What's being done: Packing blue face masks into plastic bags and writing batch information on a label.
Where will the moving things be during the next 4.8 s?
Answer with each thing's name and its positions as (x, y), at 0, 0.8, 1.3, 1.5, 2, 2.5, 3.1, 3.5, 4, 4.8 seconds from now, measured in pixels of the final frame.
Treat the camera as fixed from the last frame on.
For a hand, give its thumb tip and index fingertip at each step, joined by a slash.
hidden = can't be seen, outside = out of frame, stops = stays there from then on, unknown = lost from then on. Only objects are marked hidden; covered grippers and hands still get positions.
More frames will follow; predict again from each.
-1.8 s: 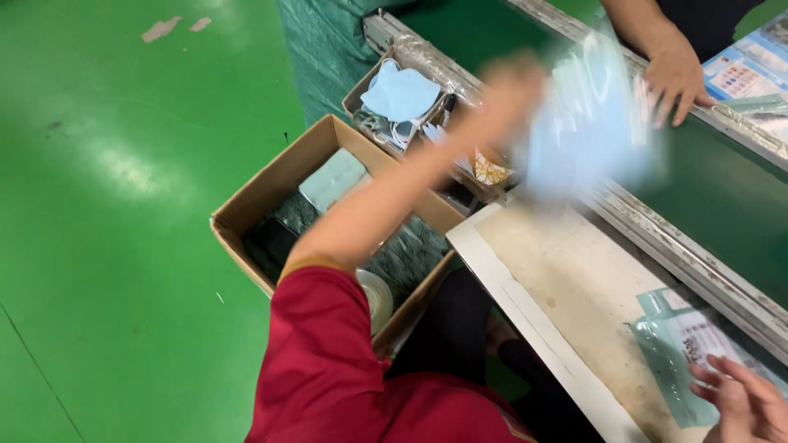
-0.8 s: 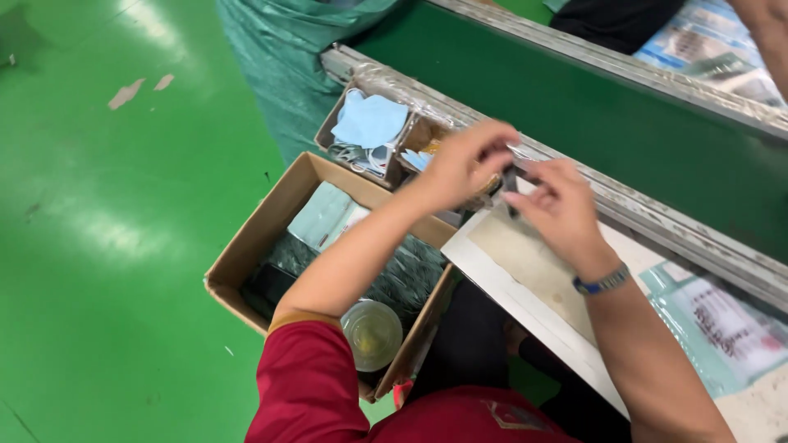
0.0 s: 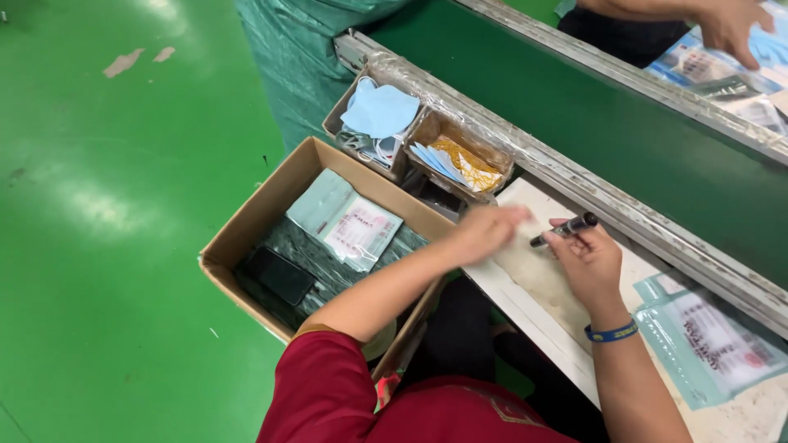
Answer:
black marker pen: (565, 229) (749, 231) (709, 280) (714, 286) (699, 297) (694, 290) (586, 264) (568, 261) stops
blue mask used as a label: (380, 110) (380, 110) (377, 104) (383, 92) (351, 47) (443, 82) (568, 242) (560, 234) stops
left hand: (522, 234)/(539, 234) (455, 221)/(463, 230) (369, 133)/(368, 129) (370, 117)/(366, 114) (351, 74)/(341, 73) (439, 133)/(431, 128) (518, 269)/(524, 252) (525, 273)/(532, 253) stops
right hand: (549, 237)/(552, 224) (772, 245)/(765, 245) (711, 278)/(694, 277) (713, 288)/(698, 284) (693, 297)/(679, 295) (681, 289)/(682, 284) (573, 259)/(574, 250) (550, 250)/(552, 250) (549, 252)/(554, 251) (553, 253)/(560, 254)

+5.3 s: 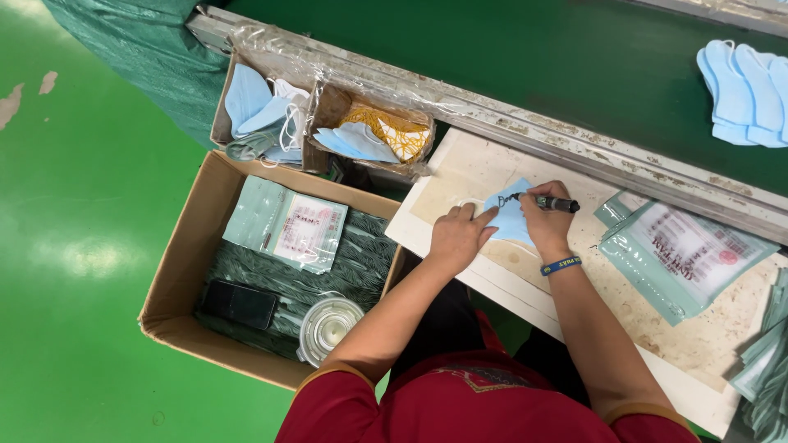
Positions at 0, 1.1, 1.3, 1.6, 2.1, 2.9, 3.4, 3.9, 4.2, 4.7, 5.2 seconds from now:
black marker pen: (545, 202) (539, 213) (528, 214) (534, 214) (542, 214) (543, 213) (548, 215) (552, 215) (548, 216) (552, 216) (567, 206)
right hand: (524, 194)/(531, 193) (519, 207)/(522, 205) (507, 209)/(510, 208) (513, 210)/(516, 208) (520, 209)/(525, 210) (519, 207)/(526, 208) (526, 209)/(532, 215) (526, 207)/(534, 208) (527, 208)/(533, 206) (530, 208)/(536, 206) (544, 200)/(549, 198)

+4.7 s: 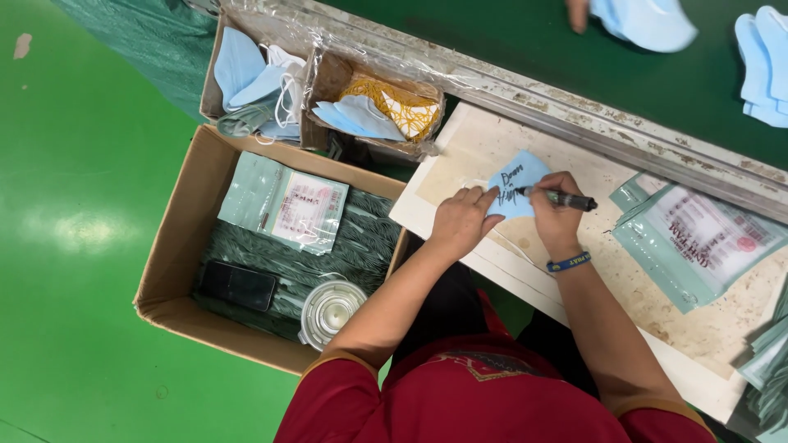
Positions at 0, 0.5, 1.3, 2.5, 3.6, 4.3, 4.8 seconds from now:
black marker pen: (558, 197) (574, 187) (574, 189) (589, 188) (593, 191) (594, 184) (642, 216)
left hand: (500, 221)/(497, 188) (500, 221)/(497, 190) (500, 221)/(498, 189) (500, 220)/(496, 188) (500, 219)/(496, 187) (500, 218)/(496, 186) (468, 208)/(475, 188)
right hand: (535, 188)/(542, 187) (550, 180)/(555, 178) (550, 179)/(559, 178) (567, 176)/(575, 175) (568, 184)/(574, 188) (569, 177)/(576, 181) (622, 205)/(631, 201)

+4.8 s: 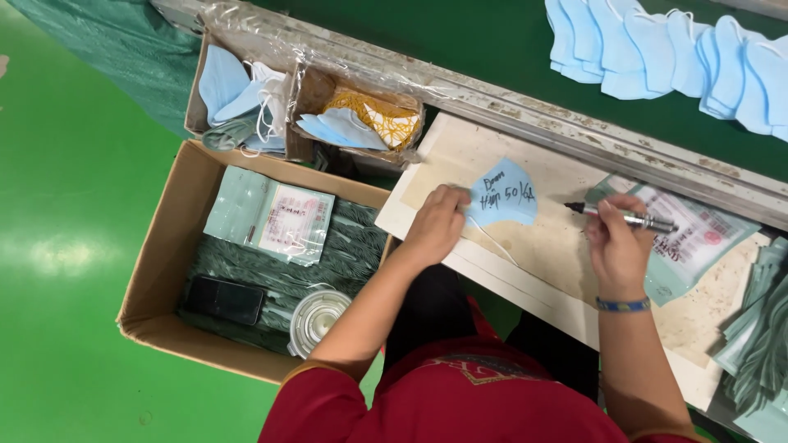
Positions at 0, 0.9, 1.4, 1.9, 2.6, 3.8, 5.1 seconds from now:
black marker pen: (621, 217) (550, 251) (531, 232) (346, 93) stops
blue mask used as a label: (502, 193) (502, 193) (502, 193) (525, 184) hidden hidden hidden
stack of blue face masks: (622, 47) (622, 47) (622, 47) (622, 47) (622, 47) (515, 227) (544, 324)
printed plastic mask bag: (680, 240) (680, 240) (680, 240) (680, 240) (680, 240) (680, 240) (641, 229)
left hand: (456, 214)/(462, 195) (505, 251)/(506, 238) (486, 228)/(485, 216) (520, 217)/(504, 191) (505, 57)/(465, 54) (504, 239)/(505, 194) (539, 325)/(552, 301)
right hand: (604, 208)/(611, 203) (547, 245)/(539, 236) (529, 233)/(511, 228) (551, 240)/(540, 236) (651, 88)/(671, 66) (527, 240)/(539, 214) (591, 270)/(595, 258)

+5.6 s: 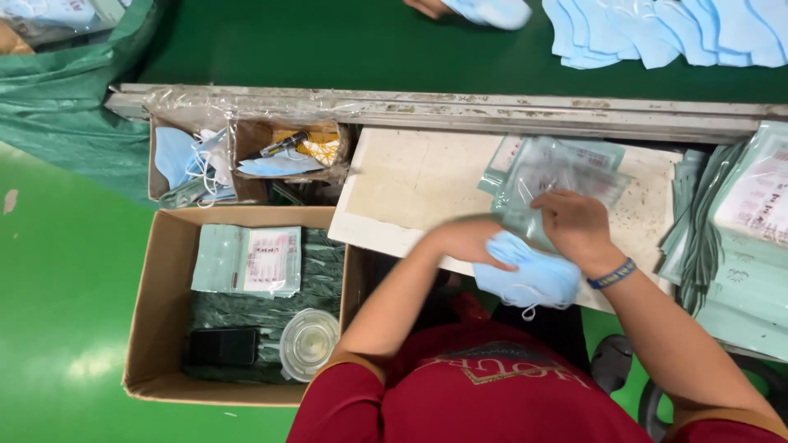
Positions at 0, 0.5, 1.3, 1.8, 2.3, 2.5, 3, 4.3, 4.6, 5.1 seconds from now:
stack of blue face masks: (527, 272) (488, 222) (531, 295) (540, 289) outside hidden hidden hidden hidden hidden
printed plastic mask bag: (560, 191) (578, 195) (530, 287) (531, 287) outside hidden hidden hidden hidden hidden
stack of blue face masks: (603, 31) (603, 31) (603, 31) (603, 31) (603, 31) (603, 31) outside (449, 191) (449, 223) (463, 218)
left hand: (510, 275)/(516, 258) (489, 221)/(488, 209) (501, 283)/(499, 279) (521, 262)/(515, 252) outside/(82, 1) (321, 2)/(319, 12) outside (448, 239)/(430, 162) (448, 226)/(434, 181) (454, 222)/(453, 202)
right hand: (544, 206)/(533, 206) (501, 231)/(508, 198) (525, 283)/(519, 260) (567, 261)/(561, 247) (611, 167)/(601, 160) (606, 101)/(608, 92) (607, 41)/(644, 13) (466, 238)/(461, 207) (459, 223)/(453, 196) (467, 237)/(466, 212)

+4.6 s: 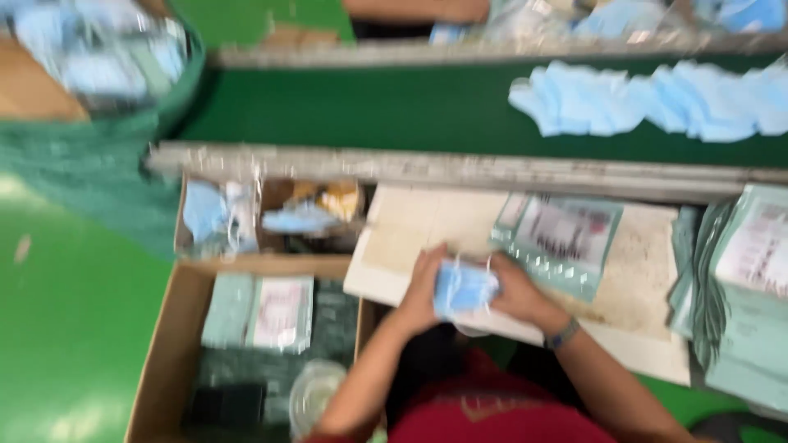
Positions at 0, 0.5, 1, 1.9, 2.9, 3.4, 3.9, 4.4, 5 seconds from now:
stack of blue face masks: (464, 289) (477, 284) (540, 244) (497, 252) (473, 282) (435, 285) (535, 341) (489, 277) (507, 260)
single blue face mask: (299, 218) (299, 218) (314, 218) (299, 185) hidden hidden hidden hidden hidden
printed plastic mask bag: (563, 242) (563, 242) (563, 242) (563, 242) (563, 242) (566, 242) (564, 238) (539, 270) (561, 261)
left hand: (460, 290)/(447, 247) (465, 286)/(464, 267) (320, 217)/(307, 204) (284, 203)/(291, 200) (439, 291)/(444, 245) (426, 294)/(431, 284) (529, 335)/(541, 319) (491, 280)/(492, 264) (496, 269)/(497, 259)
right hand: (471, 288)/(465, 262) (480, 301)/(477, 277) (528, 277)/(519, 261) (509, 270)/(499, 248) (479, 295)/(469, 273) (558, 286)/(558, 279) (546, 262)/(537, 250) (523, 267)/(519, 255) (498, 284)/(503, 248)

